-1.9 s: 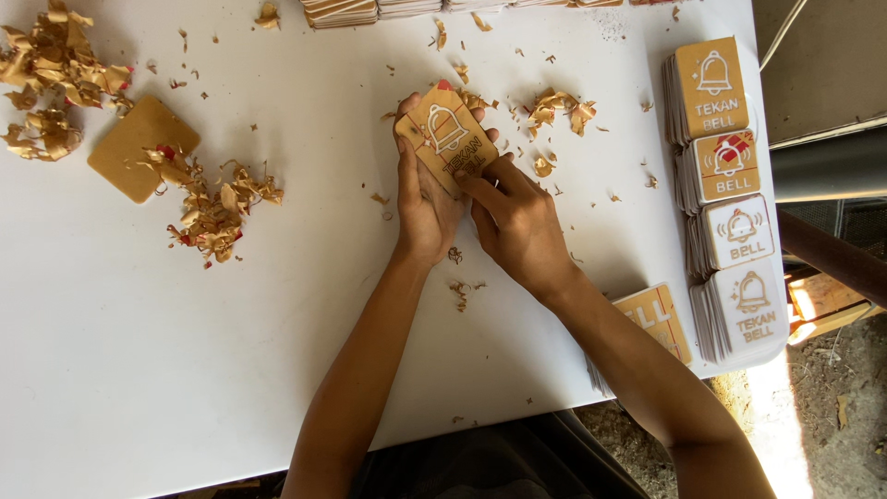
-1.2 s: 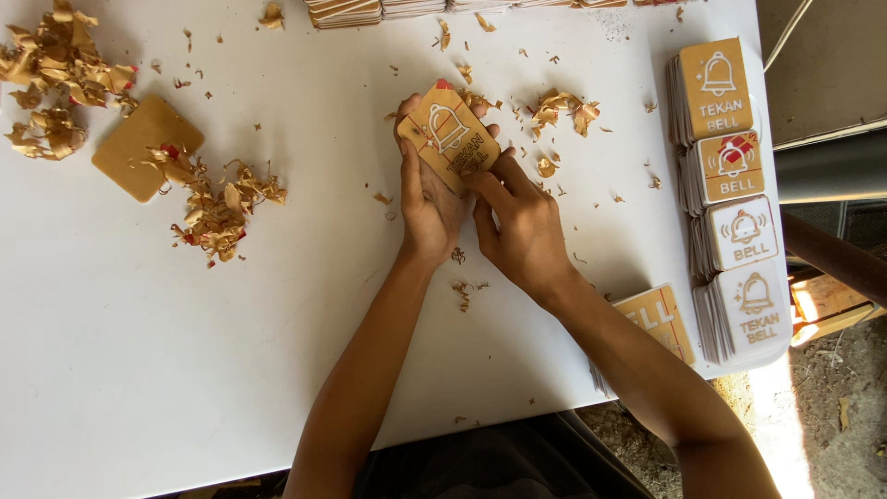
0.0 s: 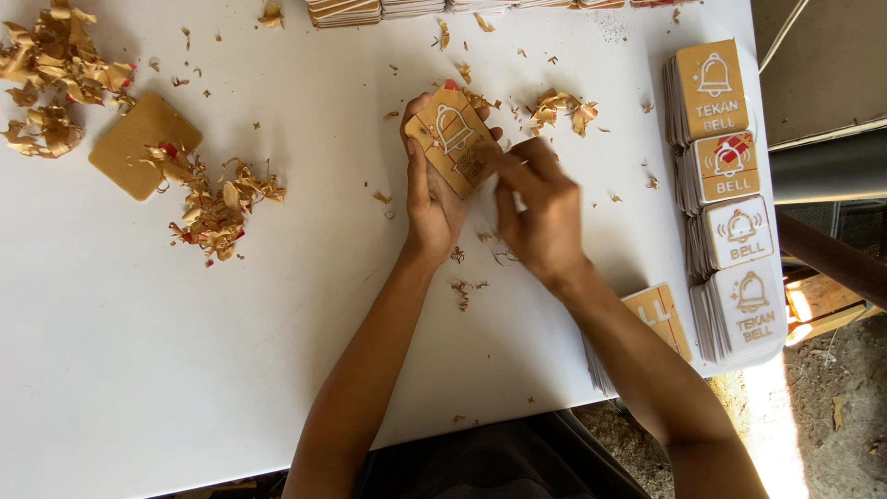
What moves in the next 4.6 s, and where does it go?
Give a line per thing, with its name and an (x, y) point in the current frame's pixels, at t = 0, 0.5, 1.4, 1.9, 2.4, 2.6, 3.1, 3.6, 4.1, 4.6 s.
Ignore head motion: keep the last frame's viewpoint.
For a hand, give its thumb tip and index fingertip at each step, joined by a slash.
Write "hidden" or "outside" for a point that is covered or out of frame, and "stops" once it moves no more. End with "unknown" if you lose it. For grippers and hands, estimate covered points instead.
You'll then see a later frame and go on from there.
tan TEKAN BELL sign with red corner: (452, 136) (450, 137) (458, 144) (464, 148) (466, 150) (465, 149) (473, 148) (471, 146) (468, 146) (449, 140)
small metal picking tool: hidden hidden (498, 165) hidden hidden hidden (486, 189) (500, 191) (499, 192) hidden
left hand: (407, 139)/(423, 97) (401, 135)/(420, 92) (458, 161)/(443, 96) (432, 146)/(440, 95) (429, 136)/(452, 96) (430, 134)/(452, 95) (434, 141)/(459, 96) (427, 140)/(452, 97) (418, 140)/(450, 98) (395, 139)/(422, 94)
right hand: (506, 171)/(480, 155) (487, 183)/(466, 175) (504, 171)/(489, 152) (488, 190)/(472, 189) (485, 192)/(467, 192) (486, 193)/(467, 190) (476, 188)/(474, 179) (480, 194)/(479, 180) (477, 189)/(475, 175) (493, 184)/(477, 173)

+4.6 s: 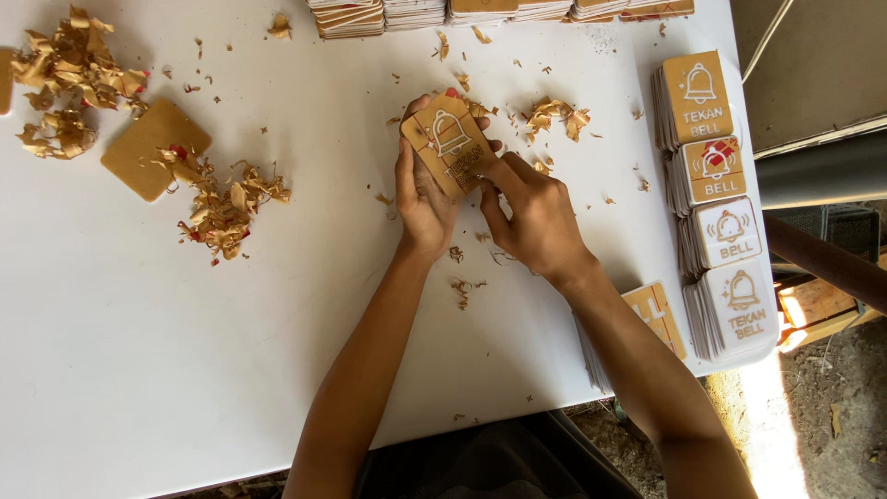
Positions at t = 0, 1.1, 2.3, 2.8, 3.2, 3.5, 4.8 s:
tan TEKAN BELL sign with red corner: (449, 143) (448, 140) (453, 143) (469, 149) (465, 149) (463, 149) (451, 139)
small metal picking tool: hidden hidden (503, 182) (480, 182) (531, 157) (525, 155) hidden
left hand: (397, 142)/(423, 99) (401, 129)/(423, 95) (406, 136)/(423, 97) (437, 142)/(440, 102) (423, 141)/(443, 102) (420, 143)/(438, 104) (462, 164)/(432, 102)
right hand: (491, 184)/(476, 172) (484, 187)/(474, 192) (480, 186)/(480, 155) (481, 179)/(482, 173) (523, 166)/(523, 152) (524, 171)/(511, 133) (504, 186)/(483, 175)

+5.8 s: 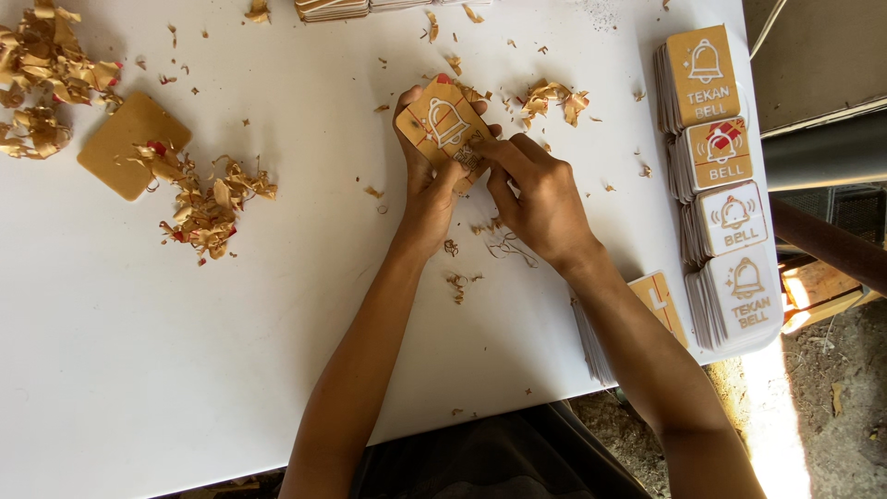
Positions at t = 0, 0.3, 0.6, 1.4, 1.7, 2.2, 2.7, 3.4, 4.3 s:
small metal picking tool: hidden (537, 164) (514, 167) hidden hidden (487, 164) (501, 157) (523, 146) hidden
left hand: (461, 157)/(425, 91) (456, 160)/(425, 90) (448, 158)/(426, 92) (438, 143)/(428, 93) (438, 144)/(427, 94) (439, 149)/(431, 97) (433, 147)/(423, 92) (469, 146)/(417, 89) (468, 150)/(415, 88)
right hand: (500, 165)/(475, 150) (528, 148)/(501, 126) (509, 162)/(489, 141) (496, 175)/(472, 167) (491, 174)/(468, 164) (491, 172)/(470, 146) (504, 166)/(477, 155) (517, 152)/(511, 97) (503, 165)/(487, 153)

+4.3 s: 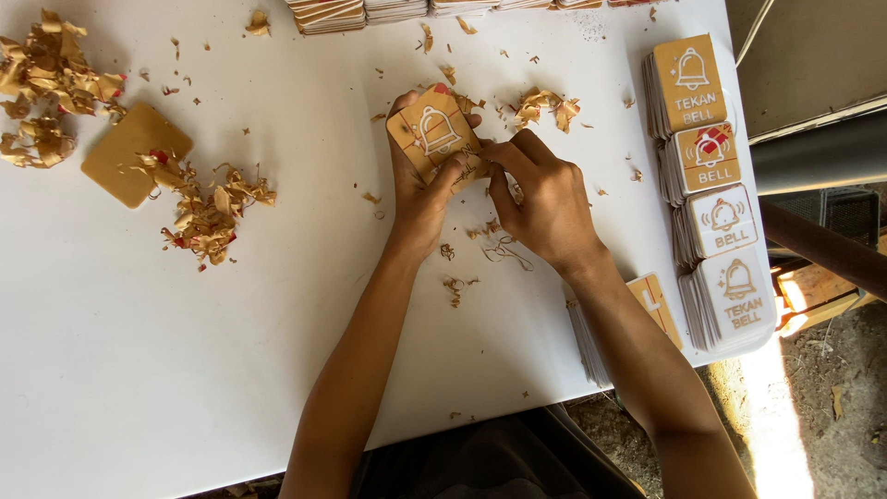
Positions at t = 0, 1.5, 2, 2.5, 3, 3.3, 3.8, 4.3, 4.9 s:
left hand: (462, 156)/(409, 97) (459, 155)/(420, 102) (443, 144)/(393, 104) (384, 135)/(408, 93) (377, 131)/(407, 95) (371, 132)/(407, 99) (384, 135)/(403, 104) (384, 136)/(403, 105) (375, 132)/(409, 96)
right hand: (496, 170)/(480, 158) (489, 163)/(474, 150) (525, 149)/(501, 125) (481, 184)/(465, 180) (470, 191)/(459, 192) (471, 194)/(460, 196) (480, 196)/(454, 185) (474, 197)/(458, 190) (470, 190)/(450, 185)

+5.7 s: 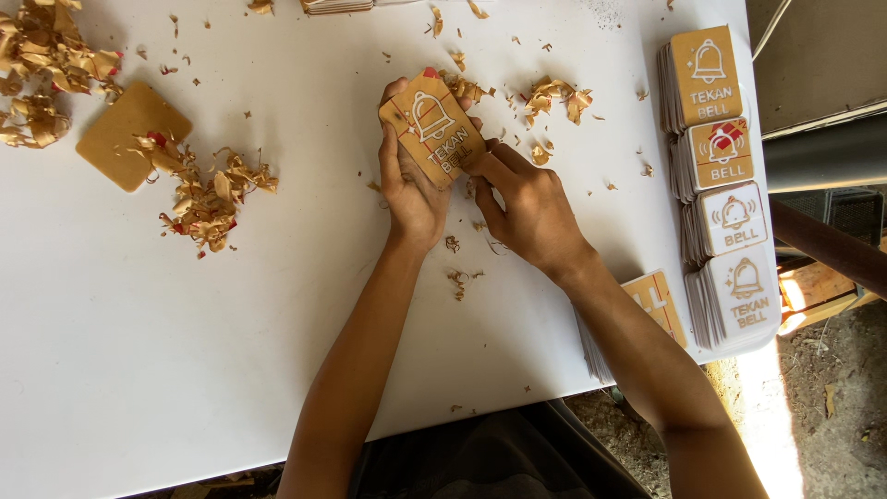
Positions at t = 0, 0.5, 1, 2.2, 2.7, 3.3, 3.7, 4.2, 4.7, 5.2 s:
small metal picking tool: hidden hidden hidden (530, 153) (532, 137) (508, 160) hidden hidden hidden (529, 133)
left hand: (379, 116)/(407, 78) (377, 112)/(406, 79) (379, 114)/(407, 82) (385, 122)/(410, 85) (455, 158)/(410, 81) (460, 155)/(412, 80) (455, 152)/(416, 81) (453, 142)/(414, 83) (450, 142)/(411, 82) (446, 139)/(405, 78)
right hand: (478, 180)/(467, 177) (474, 178)/(465, 177) (467, 176)/(453, 169) (525, 152)/(518, 149) (532, 157)/(525, 127) (509, 167)/(489, 145) (503, 174)/(482, 159) (499, 180)/(489, 168) (496, 170)/(471, 141) (537, 143)/(539, 75)

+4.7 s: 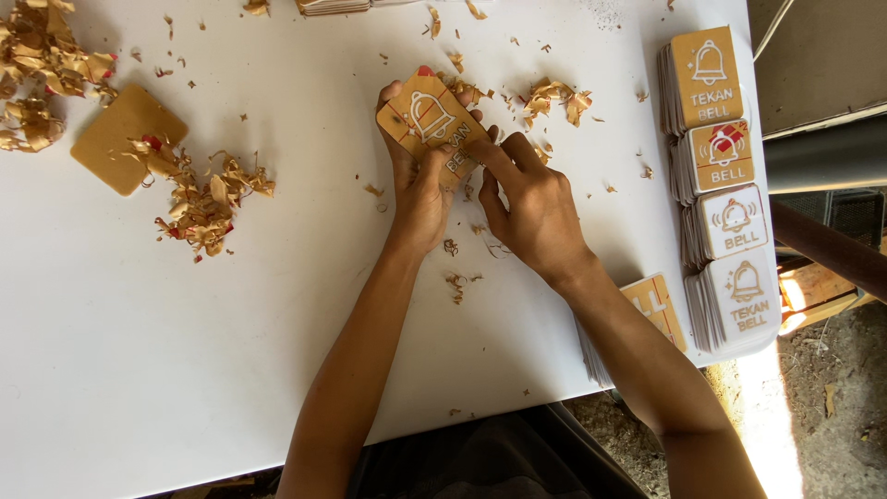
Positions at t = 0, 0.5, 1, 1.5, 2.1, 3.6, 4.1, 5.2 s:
small metal picking tool: hidden (527, 137) hidden hidden (502, 157) hidden hidden (510, 167)
left hand: (448, 146)/(407, 86) (443, 143)/(401, 82) (447, 145)/(401, 84) (456, 135)/(399, 78) (449, 147)/(412, 111) (434, 146)/(405, 84) (428, 136)/(403, 86) (440, 138)/(405, 90)
right hand: (494, 174)/(468, 146) (535, 147)/(536, 80) (503, 170)/(481, 155) (504, 166)/(474, 138) (499, 162)/(481, 122) (500, 172)/(475, 160) (498, 173)/(473, 160) (501, 162)/(470, 146)

